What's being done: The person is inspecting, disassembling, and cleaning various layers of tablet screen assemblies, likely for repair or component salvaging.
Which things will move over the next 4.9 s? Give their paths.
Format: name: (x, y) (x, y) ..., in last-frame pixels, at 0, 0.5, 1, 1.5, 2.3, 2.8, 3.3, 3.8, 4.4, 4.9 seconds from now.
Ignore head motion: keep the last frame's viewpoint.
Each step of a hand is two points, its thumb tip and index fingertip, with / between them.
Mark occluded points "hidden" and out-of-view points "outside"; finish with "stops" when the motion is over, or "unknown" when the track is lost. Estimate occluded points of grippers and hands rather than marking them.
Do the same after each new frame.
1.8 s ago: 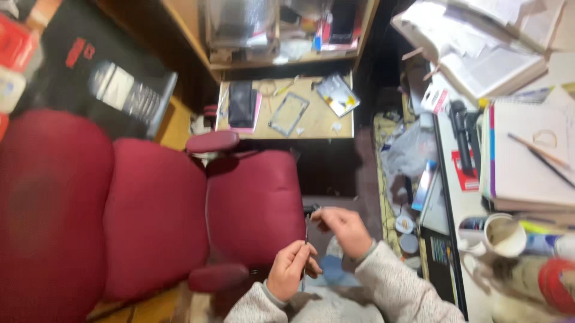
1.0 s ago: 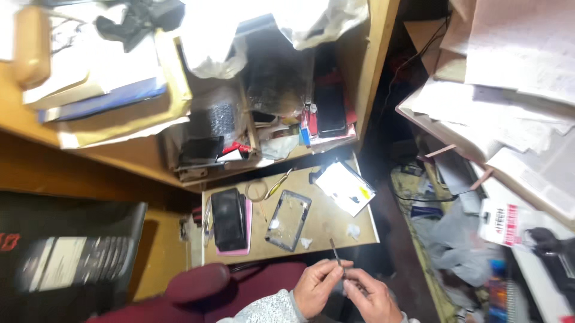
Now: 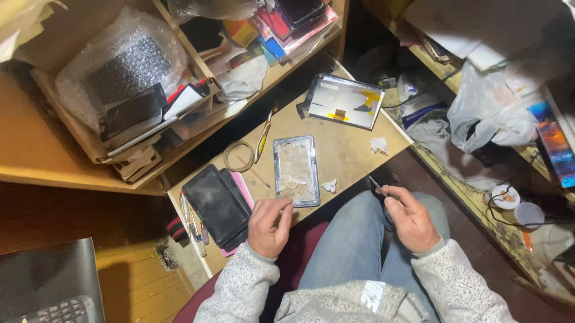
thin metal pry tool: (377, 187) (358, 162) (344, 178) (357, 184) (350, 196) (342, 181) (366, 153) (373, 147) (353, 204) (386, 143)
cracked tablet glass frame: (296, 171) (296, 171) (298, 179) stops
small crumpled white tissue: (330, 186) (330, 186) (330, 186) (330, 186) (330, 186) (340, 182) (375, 162) (365, 186) (351, 221) (312, 241)
crumpled white tissue scrap: (379, 144) (379, 144) (379, 144) (379, 144) (379, 144) (379, 144) (379, 144) (380, 152) (352, 221) (312, 241)
left hand: (291, 209)/(293, 202) (305, 191)/(294, 174) (320, 214)/(285, 185) (320, 217)/(299, 186) (302, 202)/(302, 195) (304, 202)/(301, 196) (305, 209)/(302, 199) (317, 213)/(314, 197) (343, 209)/(344, 205) (306, 222)/(317, 229)
right hand: (392, 201)/(384, 194) (376, 174)/(368, 171) (362, 184)/(355, 181) (376, 188)/(370, 185) (366, 201)/(360, 196) (347, 193)/(346, 179) (372, 170)/(373, 168) (384, 157)/(386, 154) (352, 214)/(354, 210) (387, 149)/(383, 147)

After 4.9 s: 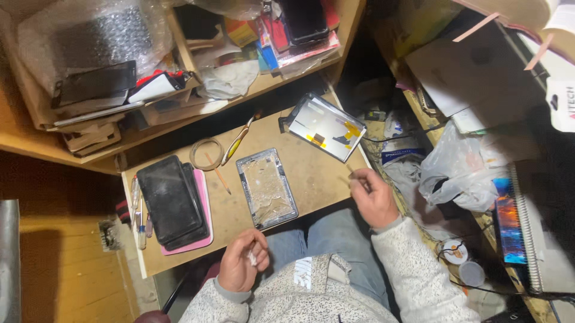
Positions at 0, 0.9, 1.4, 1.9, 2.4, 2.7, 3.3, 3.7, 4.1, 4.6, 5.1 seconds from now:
thin metal pry tool: (354, 174) (369, 107) (373, 101) (379, 105) (349, 112) (373, 130) (340, 130) (237, 177) (205, 199) (194, 201) (267, 147)
LCD panel assembly with yellow tape: (325, 127) (322, 127) (326, 129) (322, 137) (291, 160) (309, 171) (282, 184) (186, 205) (164, 207) (167, 205) (163, 197)
left hand: (254, 236)/(262, 246) (265, 228)/(275, 244) (264, 221)/(274, 235) (277, 150)/(290, 159) (248, 168)/(248, 187) (260, 172)/(261, 197) (228, 205)/(223, 219) (141, 202)/(141, 216) (128, 188)/(132, 195) (134, 185)/(142, 192) (189, 178)/(191, 172)
right hand: (353, 180)/(350, 177) (361, 121)/(361, 130) (364, 118)/(365, 127) (366, 125)/(371, 136) (340, 139)/(344, 148) (362, 155)/(359, 167) (328, 156)/(338, 169) (231, 199)/(232, 204) (201, 213)/(206, 221) (198, 216)/(212, 220) (261, 160)/(263, 160)

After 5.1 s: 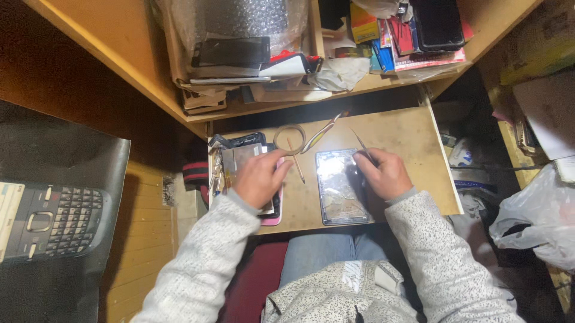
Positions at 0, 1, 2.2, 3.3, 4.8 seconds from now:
thin metal pry tool: (362, 146) (395, 195) (398, 208) outside (389, 180)
yellow-handled utility knife: (320, 135) (297, 181) (287, 182) stops
left hand: (284, 158)/(283, 153) (307, 202)/(294, 206) (312, 207)/(318, 198) (405, 257)/(433, 273) (362, 218)/(333, 183)
right hand: (354, 158)/(353, 158) (387, 202)/(383, 203) (386, 213)/(383, 207) outside (396, 192)/(392, 186)

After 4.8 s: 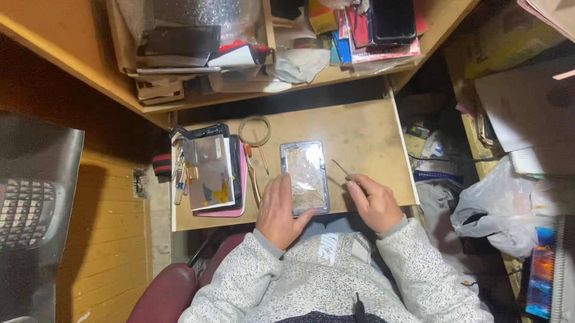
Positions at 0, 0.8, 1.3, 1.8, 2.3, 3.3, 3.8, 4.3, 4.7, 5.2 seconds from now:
thin metal pry tool: (344, 171) (341, 204) (333, 205) (337, 208) (375, 184) (330, 150) (349, 184) (343, 185) (337, 186) (335, 189)
cracked tablet glass frame: (305, 177) (303, 176) (302, 177) (306, 179) (323, 175) (312, 202) (305, 199) stops
left hand: (316, 208)/(289, 174) (312, 218)/(302, 183) (296, 211)/(290, 195) (305, 202)/(302, 198) (344, 194)/(335, 193) (338, 191)/(338, 185) (328, 187)/(329, 180) (328, 186)/(328, 180) (327, 188)/(325, 183) (323, 203)/(316, 169)
right hand: (350, 183)/(347, 177) (354, 214)/(349, 206) (346, 215)/(341, 206) (351, 219)/(348, 212) (359, 191)/(358, 191) (335, 164)/(335, 166) (362, 189)/(365, 190) (353, 183)/(360, 184) (345, 184)/(351, 180) (338, 188)/(349, 189)

